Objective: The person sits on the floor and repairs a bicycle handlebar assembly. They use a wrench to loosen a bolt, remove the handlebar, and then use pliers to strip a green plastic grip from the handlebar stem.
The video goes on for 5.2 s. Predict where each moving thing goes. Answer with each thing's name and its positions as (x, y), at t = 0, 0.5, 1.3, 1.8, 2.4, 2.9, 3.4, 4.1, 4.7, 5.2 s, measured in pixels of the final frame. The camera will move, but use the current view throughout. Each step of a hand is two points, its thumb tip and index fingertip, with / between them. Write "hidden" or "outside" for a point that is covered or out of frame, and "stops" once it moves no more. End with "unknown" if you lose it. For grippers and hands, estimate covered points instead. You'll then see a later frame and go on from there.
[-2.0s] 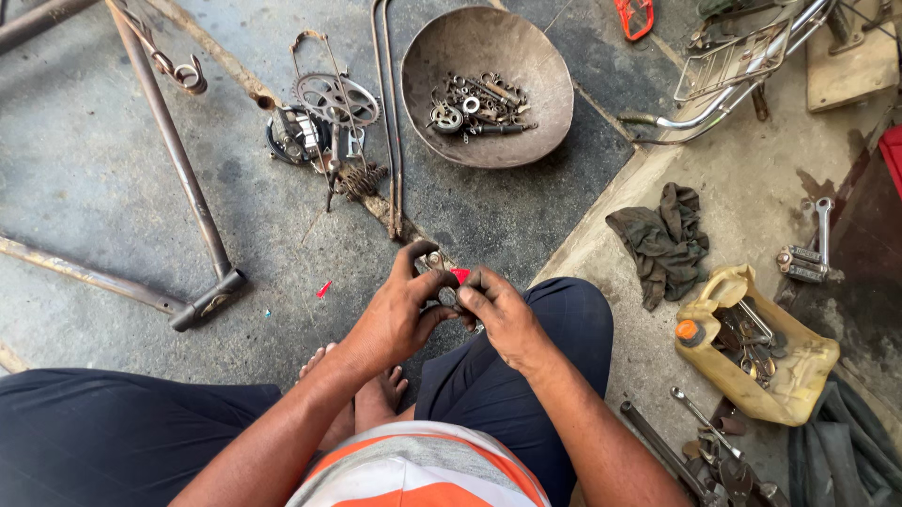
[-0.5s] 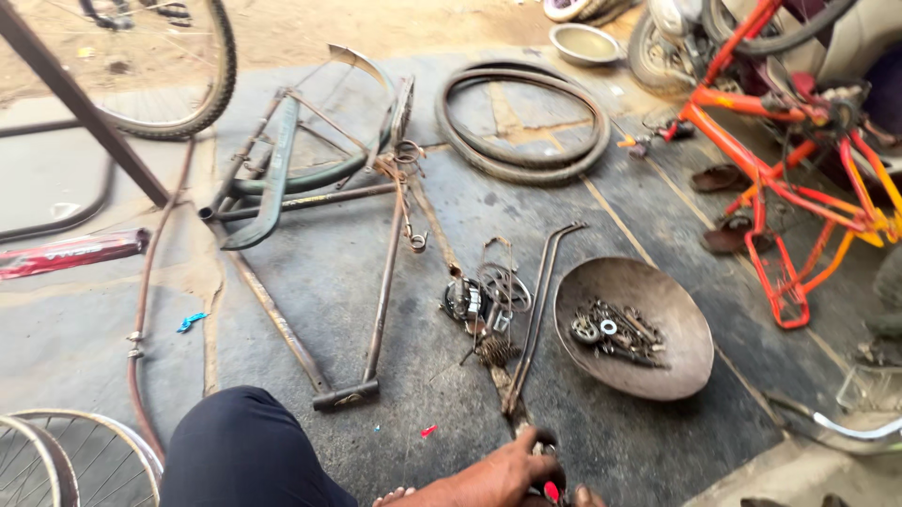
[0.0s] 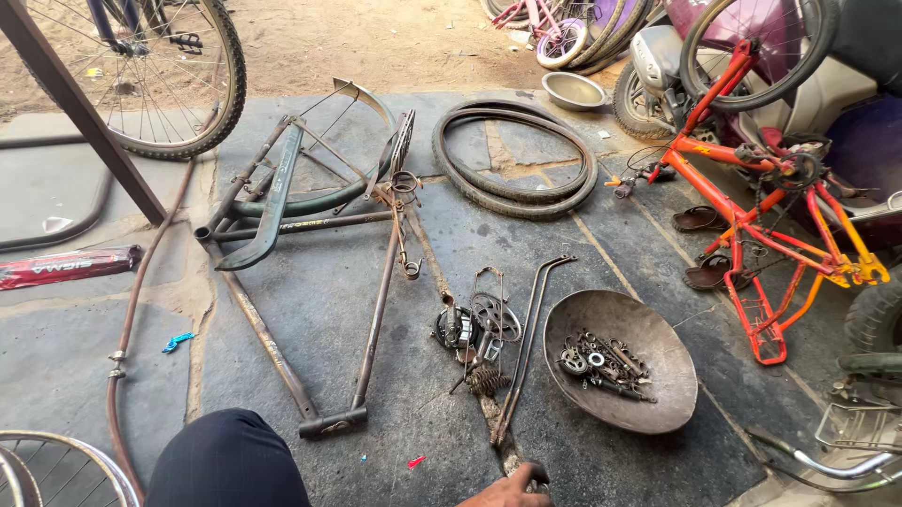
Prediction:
small dark metal bicycle part: hidden hidden outside hidden hidden outside (536, 490) (532, 495) (533, 499) (537, 502)
left hand: outside/(549, 505) outside outside outside (525, 504)/(521, 478) (538, 503)/(536, 502) (546, 491)/(540, 481) (544, 505)/(540, 491) outside/(541, 494) outside/(544, 499)

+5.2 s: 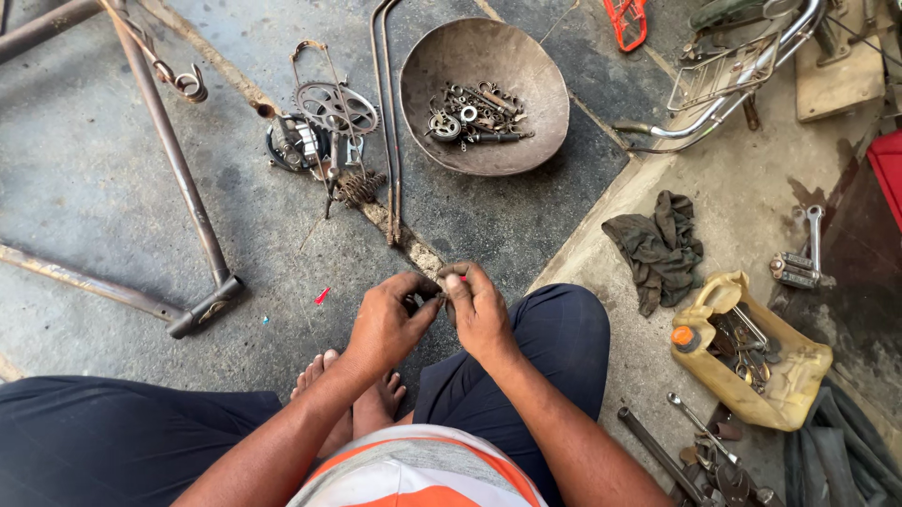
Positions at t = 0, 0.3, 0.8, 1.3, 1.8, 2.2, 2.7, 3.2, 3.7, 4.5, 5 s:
small dark metal bicycle part: (424, 294) (427, 297) (389, 297) (402, 293) (378, 299) (348, 220) hidden hidden hidden hidden hidden
left hand: (435, 302)/(430, 289) (436, 307)/(432, 292) (394, 298)/(398, 276) (391, 290)/(404, 262) (374, 283)/(382, 281) (359, 229)/(350, 223) (420, 263)/(423, 265) (370, 330)/(381, 339) (361, 331)/(393, 326) (373, 331)/(383, 326) (347, 331)/(371, 335)
right hand: (451, 282)/(445, 273) (449, 284)/(436, 281) (468, 255)/(470, 249) (496, 245)/(502, 238) (475, 280)/(478, 267) (479, 282)/(481, 272) (477, 221)/(492, 193) (602, 272)/(617, 259) (606, 435)/(611, 425) (648, 410)/(664, 413) (669, 404)/(685, 400)

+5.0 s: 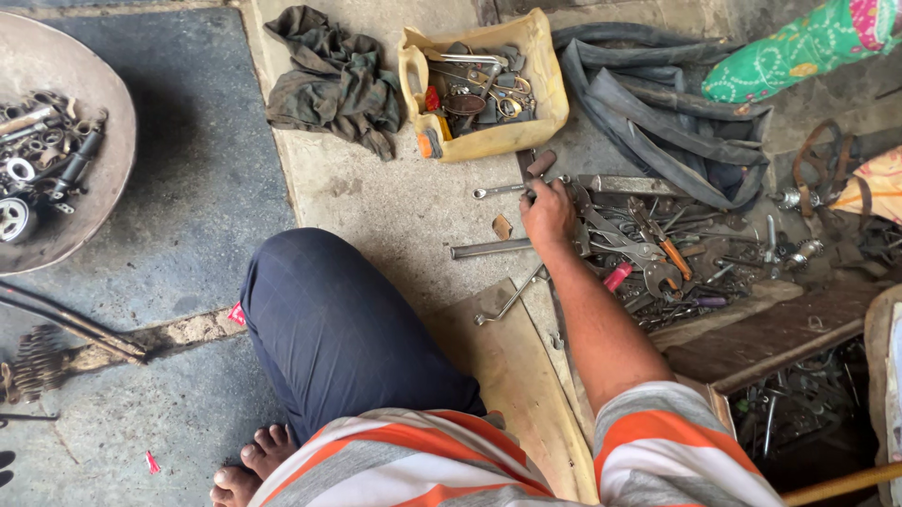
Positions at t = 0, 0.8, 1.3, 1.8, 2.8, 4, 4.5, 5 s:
tiny metal nut: hidden (477, 206) (300, 336) (296, 326) hidden hidden hidden hidden
left hand: (196, 481)/(214, 467) (202, 369)/(196, 343) (291, 346)/(294, 336) (278, 345)/(276, 331) (157, 312)/(161, 309) unknown
right hand: (524, 200)/(532, 184) (474, 201)/(471, 197) (315, 333)/(308, 330) (299, 307)/(292, 296) (526, 312)/(521, 292) outside outside outside

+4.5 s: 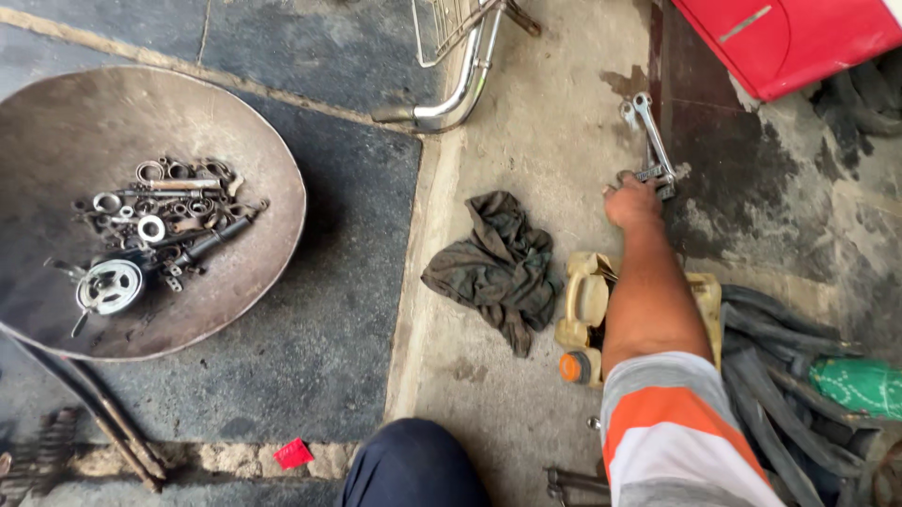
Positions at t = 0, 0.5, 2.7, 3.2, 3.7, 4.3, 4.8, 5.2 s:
chrome handlebar with stem: (479, 35) (479, 35) (479, 35) (479, 35) outside outside (397, 37) outside
wire carrier rack: (444, 25) (444, 25) (444, 25) (444, 25) outside outside (447, 26) outside
chrome crank arm with pedal: (657, 163) (648, 170) hidden (365, 352) stops
right hand: (605, 184)/(624, 169) (610, 198)/(636, 178) (426, 271)/(425, 236) (511, 355)/(527, 319) (502, 355)/(519, 314) (494, 351)/(510, 317) (514, 332)/(534, 298) (422, 380)/(428, 331)

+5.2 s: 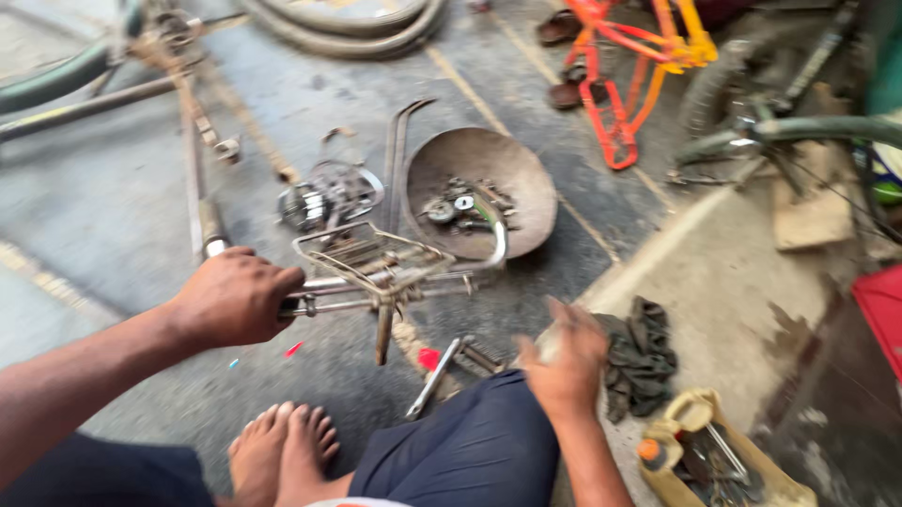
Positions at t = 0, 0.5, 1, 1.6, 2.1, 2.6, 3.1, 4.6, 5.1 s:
chrome handlebar with stem: (383, 290) (247, 353) (250, 329) (245, 331) (241, 349) (250, 339) (258, 347) (262, 337) (247, 333)
wire carrier rack: (374, 256) (233, 352) (250, 324) (255, 321) (258, 341) (271, 333) (285, 341) (302, 332) (300, 324)
left hand: (287, 314)/(289, 293) (235, 293)/(234, 294) (220, 353)/(212, 359) (201, 399)/(190, 394) (181, 429)/(177, 413) (184, 387)/(194, 385) (184, 382)/(194, 379) (195, 385)/(197, 385) (193, 377)/(196, 374)
right hand: (523, 345)/(553, 309) (337, 381)/(353, 343) (313, 371)/(347, 343) (318, 315)/(320, 304) (318, 325)/(320, 324) (318, 325)/(315, 326) (318, 338)/(324, 338) (346, 333)/(349, 330) (313, 273)/(308, 283)

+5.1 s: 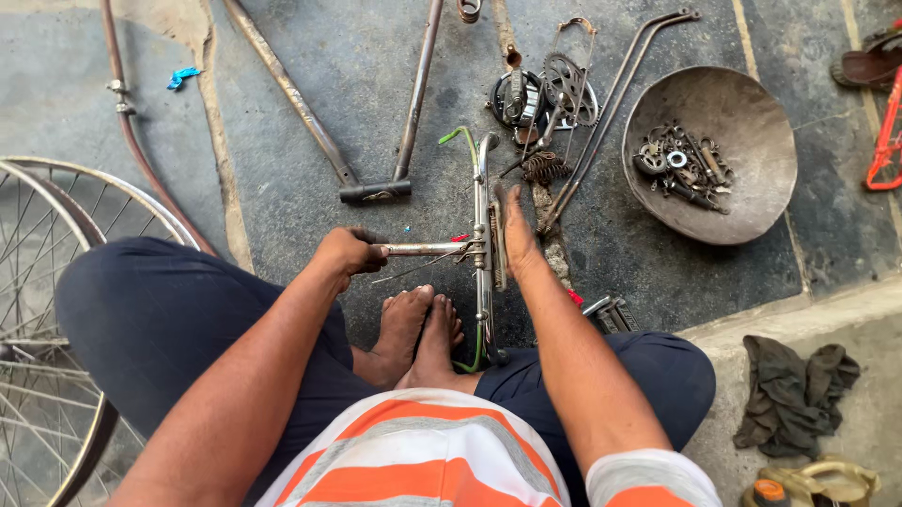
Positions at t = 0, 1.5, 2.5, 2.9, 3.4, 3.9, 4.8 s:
wire carrier rack: (499, 245) (544, 248) (567, 249) (627, 264) (601, 275) (589, 270) (589, 270)
long thin stem bolt: hidden (528, 250) (559, 250) (635, 264) (613, 285) (628, 240) (566, 253)
right hand: (517, 193)/(496, 196) (557, 247)/(554, 238) (609, 250)/(602, 253) (671, 263)/(674, 259) (634, 287)/(637, 280) (670, 237)/(671, 234) (627, 255)/(619, 253)

